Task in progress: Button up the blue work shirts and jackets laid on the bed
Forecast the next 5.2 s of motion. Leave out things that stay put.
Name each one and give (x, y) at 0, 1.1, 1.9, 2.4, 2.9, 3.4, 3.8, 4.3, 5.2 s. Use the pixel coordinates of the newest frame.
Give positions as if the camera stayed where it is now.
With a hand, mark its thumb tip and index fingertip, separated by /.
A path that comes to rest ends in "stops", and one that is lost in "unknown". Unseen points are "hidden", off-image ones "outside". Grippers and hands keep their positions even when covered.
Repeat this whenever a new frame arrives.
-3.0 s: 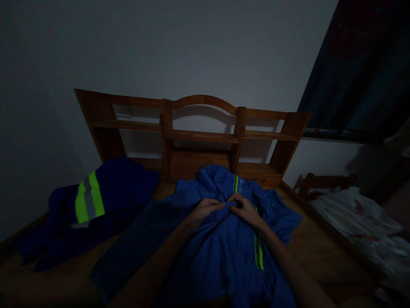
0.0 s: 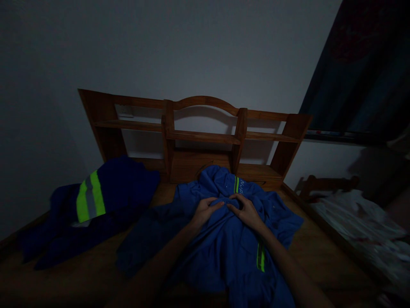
left hand: (223, 203)/(223, 202) (225, 204)/(224, 203) (224, 206)/(225, 203) (225, 208)/(225, 204) (223, 206)/(223, 203) (222, 204)/(224, 203) (223, 203)/(224, 202) (223, 202)/(225, 202) (212, 221)/(207, 215)

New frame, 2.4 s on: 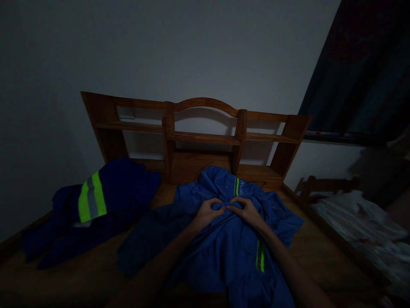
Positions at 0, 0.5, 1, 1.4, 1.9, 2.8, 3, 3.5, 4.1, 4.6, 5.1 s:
blue work shirt with thin neon stripes: (224, 231) (224, 231) (224, 231) (225, 231) (225, 231) (224, 234) (224, 238) stops
left hand: (225, 209)/(225, 205) (222, 206)/(223, 203) (222, 204)/(224, 203) (222, 203)/(224, 203) (223, 202)/(224, 202) (212, 221)/(207, 216) (210, 219)/(205, 216) (211, 220)/(209, 217) (211, 224)/(211, 219) (211, 223)/(209, 223) (210, 222)/(208, 220)
right hand: (230, 206)/(228, 204) (229, 207)/(228, 205) (229, 207)/(230, 205) (229, 207)/(230, 203) (233, 202)/(234, 200) (233, 211)/(232, 196) (214, 223)/(208, 206) (215, 223)/(214, 216) (216, 223)/(214, 215) (216, 222)/(215, 215) (216, 225)/(214, 218)

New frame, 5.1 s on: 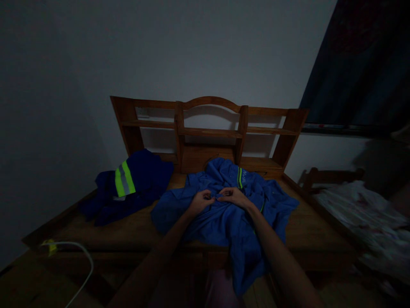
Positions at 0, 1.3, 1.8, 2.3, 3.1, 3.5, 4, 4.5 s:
blue work shirt with thin neon stripes: (225, 213) (220, 208) (182, 159) (157, 172) (132, 185) stops
left hand: (216, 199)/(214, 198) (208, 193)/(212, 195) unknown
right hand: (221, 200)/(219, 196) (241, 201)/(237, 184) (164, 114)/(166, 114) (172, 163)/(157, 148) (224, 180)/(220, 183) (215, 187)/(212, 189) stops

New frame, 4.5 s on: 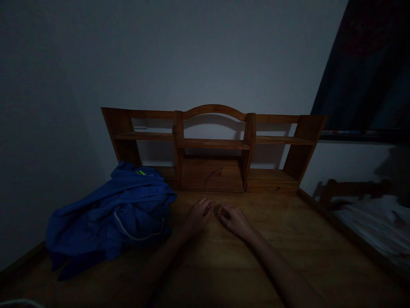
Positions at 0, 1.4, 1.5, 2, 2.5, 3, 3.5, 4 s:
left hand: (212, 208)/(216, 203) (212, 209)/(216, 208) (212, 209)/(217, 208) (212, 210)/(217, 208) (213, 209)/(217, 208) (213, 209)/(217, 208) (209, 206)/(214, 205) (151, 190)/(149, 185)
right hand: (222, 215)/(219, 216) (222, 215)/(219, 216) (222, 215)/(219, 217) (222, 215)/(218, 217) (222, 215)/(218, 217) (222, 215)/(218, 217) (228, 208)/(225, 209) (231, 208)/(228, 210)

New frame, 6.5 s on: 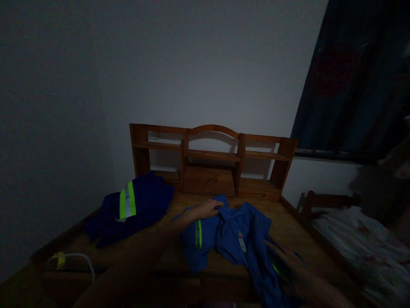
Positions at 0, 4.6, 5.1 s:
blue work shirt with thin neon stripes: (232, 236) (208, 243) (204, 236)
left hand: (219, 212)/(223, 214) (234, 195)/(234, 195) (212, 186)/(211, 193)

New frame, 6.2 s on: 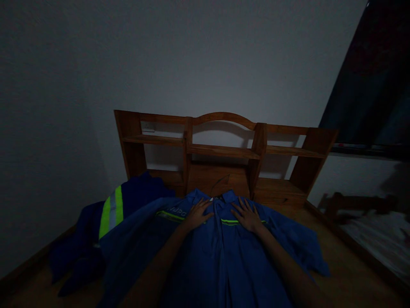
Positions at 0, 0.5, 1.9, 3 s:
blue work shirt with thin neon stripes: (215, 252) (214, 254) (218, 269) (219, 274)
left hand: (213, 215)/(213, 203) (204, 214)/(202, 216) (212, 223)/(214, 220) (215, 221)/(218, 218)
right hand: (233, 212)/(233, 203) (230, 220)/(225, 221) (226, 218)/(221, 216) (223, 221)/(223, 219)

